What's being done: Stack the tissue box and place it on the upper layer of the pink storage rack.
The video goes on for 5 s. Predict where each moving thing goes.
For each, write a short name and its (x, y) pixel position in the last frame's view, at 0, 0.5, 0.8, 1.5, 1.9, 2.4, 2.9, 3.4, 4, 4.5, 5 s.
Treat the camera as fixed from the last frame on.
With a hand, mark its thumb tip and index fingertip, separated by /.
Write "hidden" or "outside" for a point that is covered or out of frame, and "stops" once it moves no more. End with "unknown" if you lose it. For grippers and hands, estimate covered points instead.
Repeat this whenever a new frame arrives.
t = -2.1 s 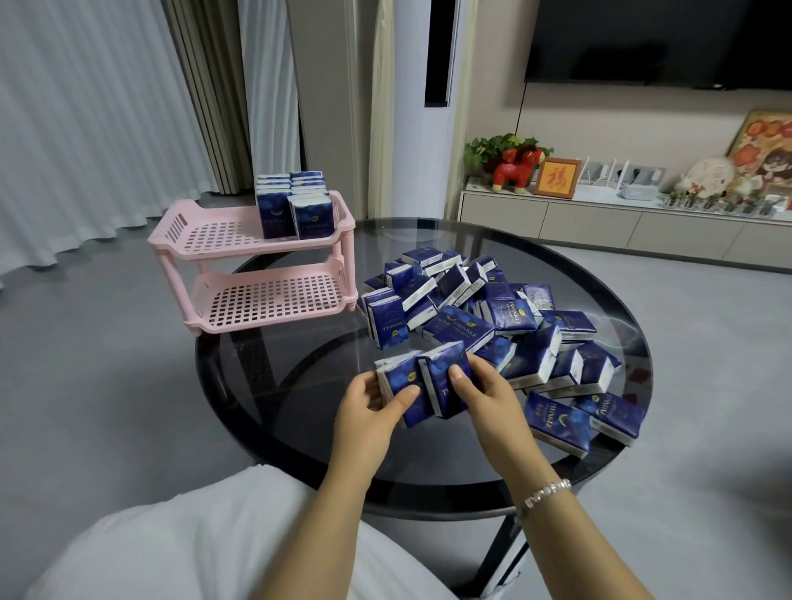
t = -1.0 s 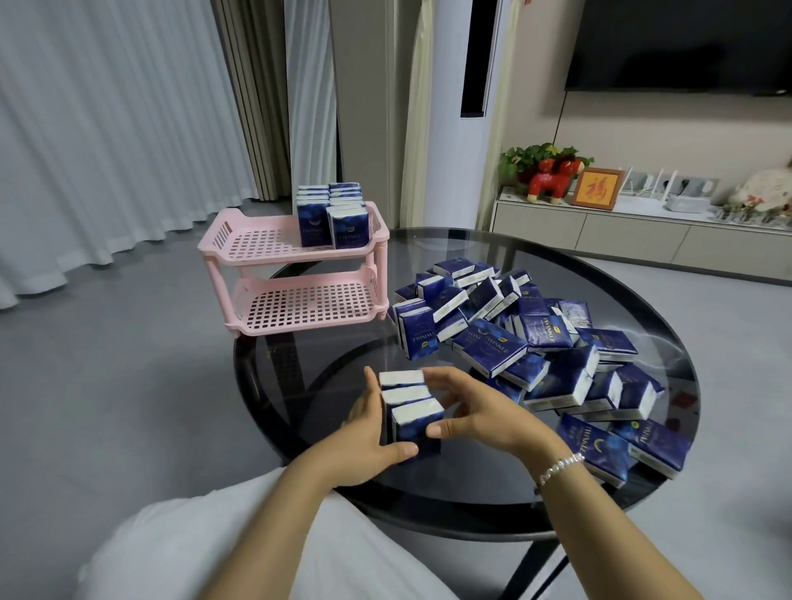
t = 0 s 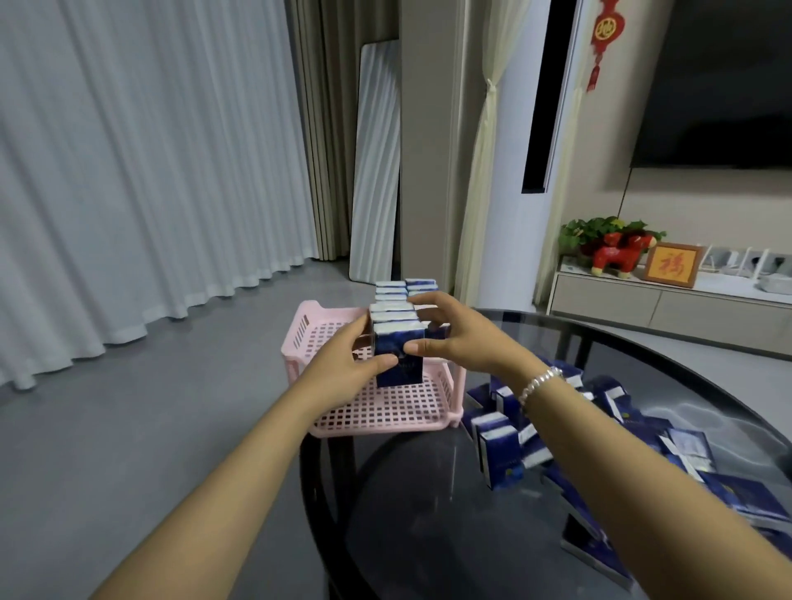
stack of blue tissue packs: (397, 346) (394, 331) stops
stack of blue tissue packs: (499, 452) (499, 452) (499, 452) (499, 452) (499, 452) (498, 446) (488, 448) (507, 472) (510, 496) (528, 513) (521, 508)
blue tissue pack: hidden hidden hidden hidden hidden hidden hidden hidden (600, 508) (569, 529) (538, 517)
left hand: (396, 356)/(395, 306) (392, 335)/(374, 286) (396, 345)/(394, 299) (396, 329)/(380, 289) (468, 388)/(473, 377) (501, 454)/(494, 417) (476, 454)/(466, 429) (507, 471)/(503, 453) (505, 486)/(509, 463) (517, 492)/(500, 460) (525, 495)/(519, 470)
right hand: (404, 345)/(406, 299) (398, 324)/(403, 289) (396, 331)/(391, 299) (423, 315)/(419, 299) (502, 388)/(491, 377) (528, 447)/(520, 418) (503, 446)/(502, 405) (539, 436)/(531, 426) (576, 507)/(591, 466) (554, 504)/(551, 474) (620, 506)/(625, 478)

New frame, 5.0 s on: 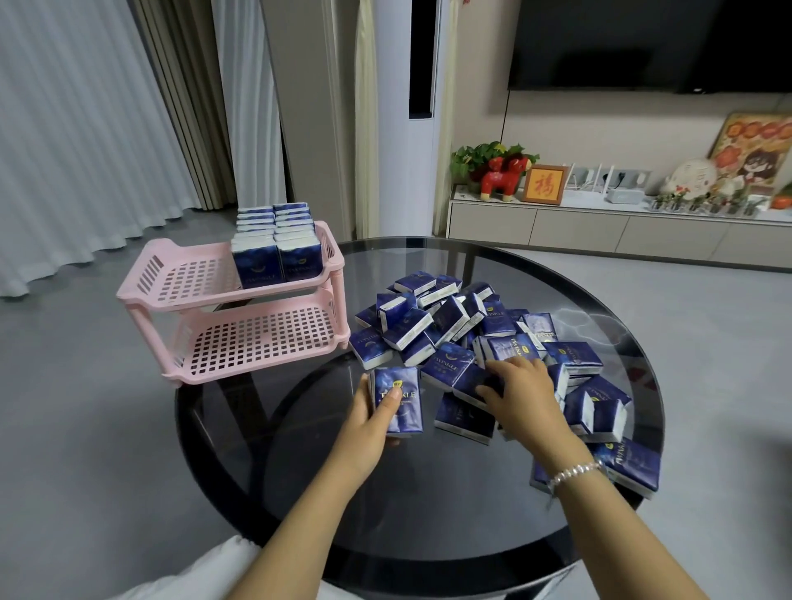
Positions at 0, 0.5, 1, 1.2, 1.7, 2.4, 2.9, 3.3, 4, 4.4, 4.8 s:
stack of blue tissue packs: (396, 401) (393, 399) (388, 400) (393, 405) (382, 399) (365, 420) (343, 389) (265, 293) (200, 233) (221, 247) (220, 249)
blue tissue pack: (476, 386) (471, 391) (450, 386) (437, 403) (385, 398) (371, 446) (348, 407) (272, 308) (203, 244) hidden hidden
left hand: (397, 388)/(393, 368) (394, 387)/(387, 369) (387, 385)/(361, 358) (396, 386)/(372, 353) (399, 405)/(356, 355) (378, 458)/(323, 373) (359, 414)/(331, 335) (279, 314)/(258, 238) (208, 249)/(201, 201) (225, 264)/(205, 207) (227, 262)/(206, 207)
right hand: (479, 380)/(485, 358) (467, 404)/(476, 364) (450, 378)/(447, 358) (437, 384)/(421, 341) (397, 391)/(388, 368) (388, 455)/(370, 372) (359, 402)/(340, 345) (283, 299)/(272, 238) (206, 242)/(213, 205) (217, 246)/(219, 218) (216, 239)/(222, 232)

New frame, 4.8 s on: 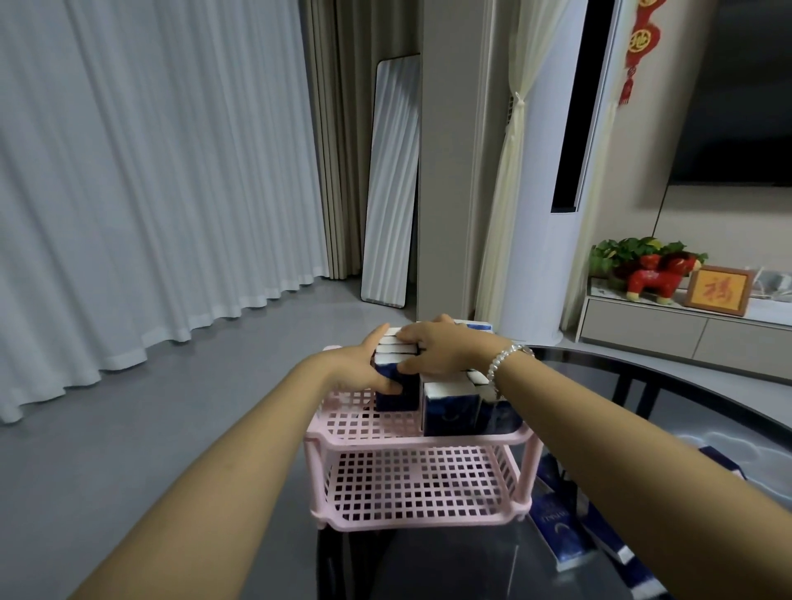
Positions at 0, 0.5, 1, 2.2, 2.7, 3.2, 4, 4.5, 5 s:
left hand: (401, 388)/(383, 319) (401, 383)/(378, 320) (487, 415)/(499, 392) outside outside outside outside outside outside
right hand: (398, 364)/(400, 352) (401, 359)/(396, 328) (533, 422)/(511, 394) outside outside outside outside outside outside

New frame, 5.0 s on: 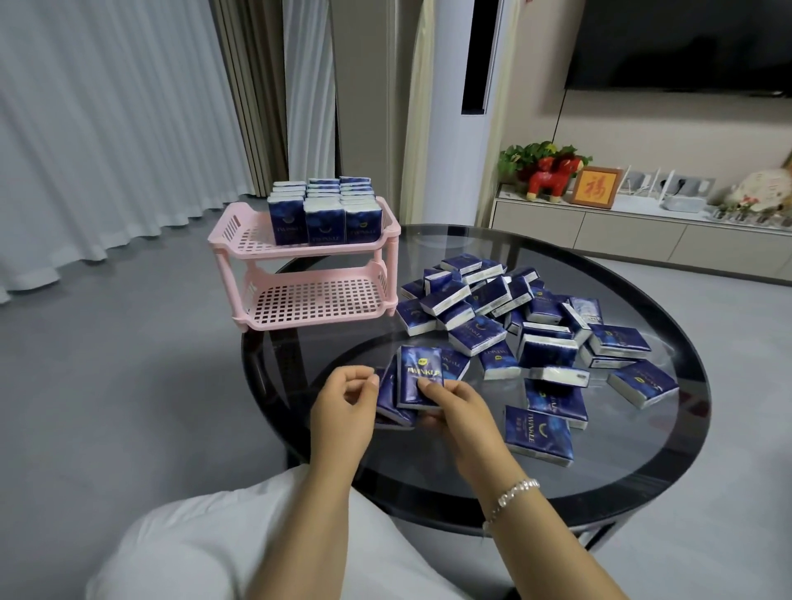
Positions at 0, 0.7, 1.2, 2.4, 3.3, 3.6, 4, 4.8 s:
stack of blue tissue packs: (412, 384) (428, 392) (429, 392) (378, 358) (277, 211) (289, 220) stops
left hand: (374, 376)/(376, 374) (398, 399)/(391, 392) (417, 380)/(421, 391) (381, 370)/(345, 309) (276, 219)/(278, 187) (287, 233)/(273, 187) (290, 228)/(262, 180) (413, 329)/(419, 322)
right hand: (416, 382)/(424, 387) (453, 392)/(443, 385) (433, 387)/(415, 389) (386, 364)/(383, 321) (277, 210)/(283, 170) (284, 216)/(289, 199) (285, 209)/(286, 189) (441, 338)/(437, 322)

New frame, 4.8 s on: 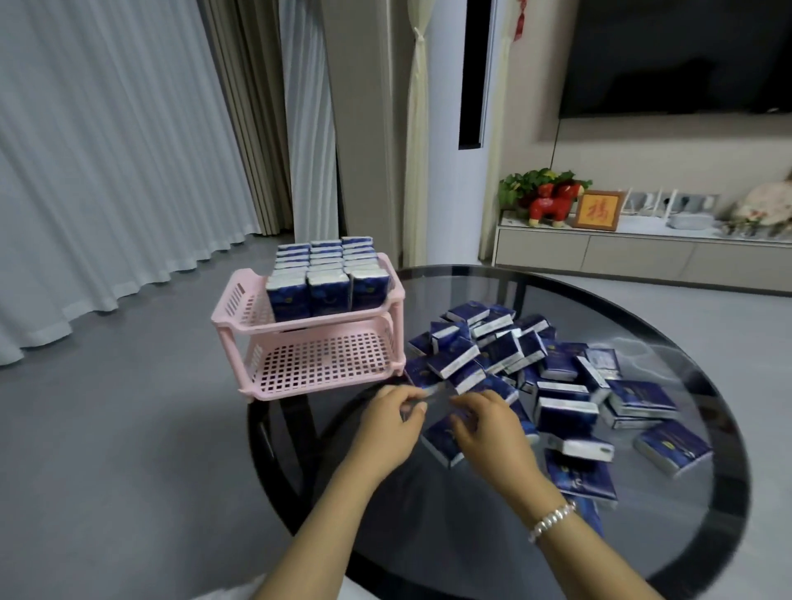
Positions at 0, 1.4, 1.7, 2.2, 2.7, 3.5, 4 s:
stack of blue tissue packs: (445, 439) (473, 464) (473, 476) (475, 464) (489, 465) (472, 452) (475, 450)
blue tissue pack: hidden (560, 534) (549, 535) (523, 490) (495, 470) (476, 456) hidden
blue tissue pack: (580, 476) (580, 476) (580, 476) hidden hidden (524, 430) (479, 447)
left hand: (423, 403)/(429, 392) (461, 437)/(469, 436) (477, 468)/(469, 449) (469, 449)/(477, 440) (485, 461)/(487, 448) (475, 445)/(445, 414) (475, 442)/(434, 409)
right hand: (453, 412)/(448, 392) (544, 516)/(594, 518) (536, 518)/(570, 502) (519, 465)/(519, 444) (540, 442)/(538, 420) (541, 441)/(544, 404) (488, 463)/(478, 456)

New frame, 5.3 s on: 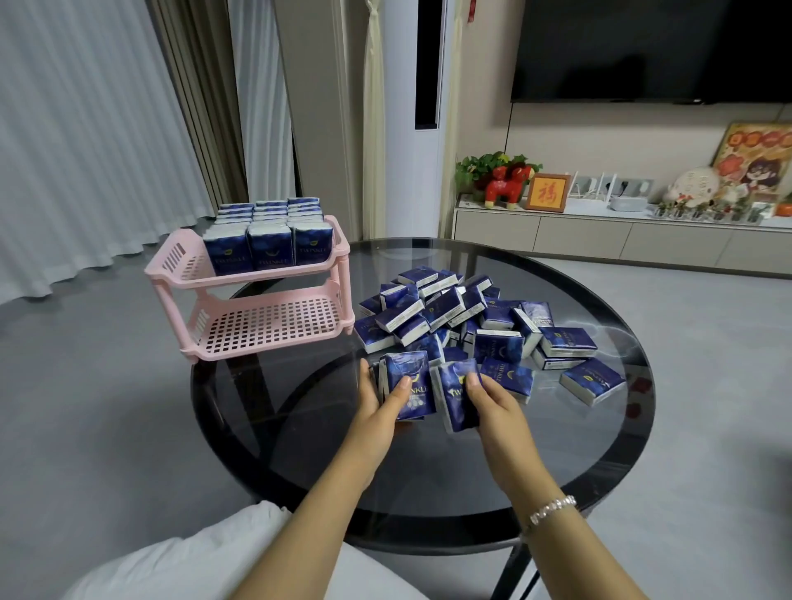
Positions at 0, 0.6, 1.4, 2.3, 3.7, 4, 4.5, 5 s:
stack of blue tissue packs: (405, 385) (403, 393) (393, 411) (213, 223) (199, 238) (196, 225) stops
blue tissue pack: (457, 395) (409, 397) (397, 433) (199, 222) (186, 235) hidden hidden hidden
left hand: (421, 373)/(370, 348) (404, 392)/(359, 344) (401, 434)/(352, 360) (206, 242)/(187, 171) (197, 231)/(180, 190) (228, 218)/(235, 204) (365, 305)/(370, 296) (379, 333)/(360, 327)
right hand: (464, 374)/(446, 380) (409, 388)/(404, 353) (406, 440)/(393, 376) (217, 226)/(218, 180) (195, 216)/(199, 203) (244, 210)/(235, 202) (387, 298)/(382, 291) (394, 311)/(418, 288)

